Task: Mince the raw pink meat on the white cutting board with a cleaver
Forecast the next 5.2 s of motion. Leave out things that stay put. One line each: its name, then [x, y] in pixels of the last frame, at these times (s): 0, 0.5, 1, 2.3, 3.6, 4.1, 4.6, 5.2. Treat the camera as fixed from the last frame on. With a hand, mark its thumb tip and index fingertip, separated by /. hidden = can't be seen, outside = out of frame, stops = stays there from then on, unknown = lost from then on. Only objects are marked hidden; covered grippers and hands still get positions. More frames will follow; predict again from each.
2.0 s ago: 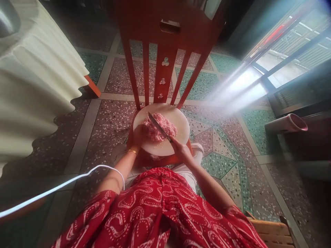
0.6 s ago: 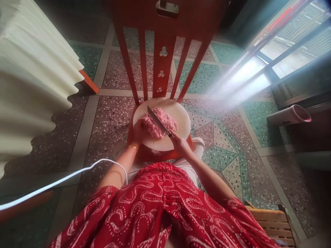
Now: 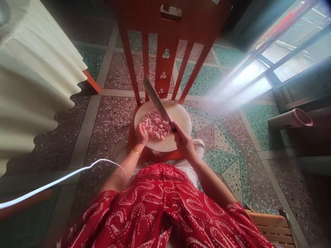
steel cleaver with dark handle: [158, 102] [171, 85] [170, 91] [163, 97] [169, 113] [166, 108] [166, 101] [171, 86]
right hand: [174, 134]/[172, 124] [181, 131]/[181, 120] [179, 130]/[178, 119] [178, 129]/[176, 119] [177, 128]/[177, 120] [177, 129]/[176, 119] [177, 130]/[177, 120] [176, 128]/[176, 117]

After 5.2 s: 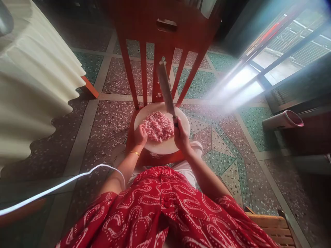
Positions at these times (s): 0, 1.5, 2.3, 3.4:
steel cleaver with dark handle: [167, 91] [167, 125] [168, 129] [159, 122]
right hand: [174, 131]/[173, 120] [177, 139]/[177, 131] [177, 143]/[175, 139] [165, 137]/[165, 131]

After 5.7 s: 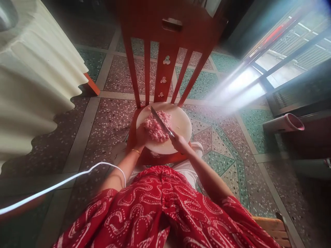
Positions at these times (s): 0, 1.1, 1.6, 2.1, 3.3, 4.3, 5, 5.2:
steel cleaver with dark handle: hidden hidden [171, 94] [165, 110] [166, 109] [179, 93] [162, 122] [166, 90]
left hand: [145, 127]/[146, 124] [145, 127]/[146, 124] [145, 127]/[146, 124] [144, 127]/[146, 125] [153, 110]/[156, 110] [146, 126]/[147, 124] stops

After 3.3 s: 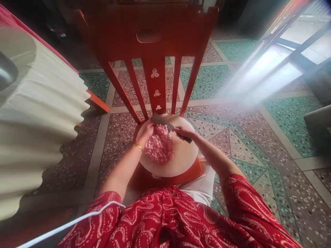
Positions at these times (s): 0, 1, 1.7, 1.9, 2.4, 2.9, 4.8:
steel cleaver with dark handle: [165, 124] [169, 112] [157, 145] [150, 114] [160, 117] [163, 130] [162, 141]
pile of raw pink minced meat: [159, 144] [154, 153] stops
left hand: [152, 126]/[156, 125] [144, 146]/[147, 143] stops
right hand: [173, 129]/[174, 133] [175, 155]/[174, 140] [170, 161]/[166, 151] [169, 160]/[167, 144] [171, 158]/[168, 145] [175, 160]/[173, 147] [174, 162]/[172, 149]

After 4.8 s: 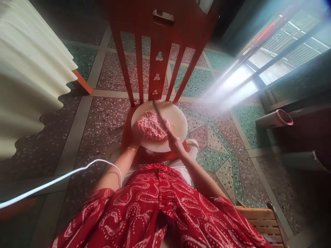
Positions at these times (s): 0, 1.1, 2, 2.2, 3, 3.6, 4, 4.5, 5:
steel cleaver with dark handle: [161, 117] [151, 123] [152, 127] [151, 129] [152, 129] [170, 117] [161, 125] stops
right hand: [170, 134]/[168, 125] [163, 137]/[162, 136] [163, 139]/[163, 138] [163, 149]/[162, 150] [158, 144]/[158, 145] [178, 137]/[175, 135] [169, 135]/[167, 125] [170, 134]/[167, 125] [170, 132]/[166, 123]

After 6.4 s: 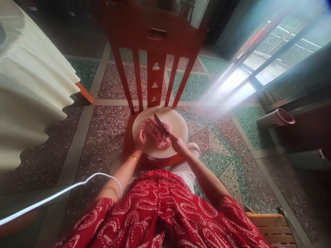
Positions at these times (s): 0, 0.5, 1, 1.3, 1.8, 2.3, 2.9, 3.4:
steel cleaver with dark handle: [161, 125] [164, 121] [164, 114] [165, 127] [164, 124] [167, 115] [171, 102] [163, 120]
right hand: [170, 134]/[167, 128] [173, 136]/[170, 128] [174, 134]/[172, 125] [172, 138]/[169, 132] [173, 137]/[169, 130] [176, 134]/[173, 126] [177, 131]/[176, 121] [173, 134]/[170, 128]

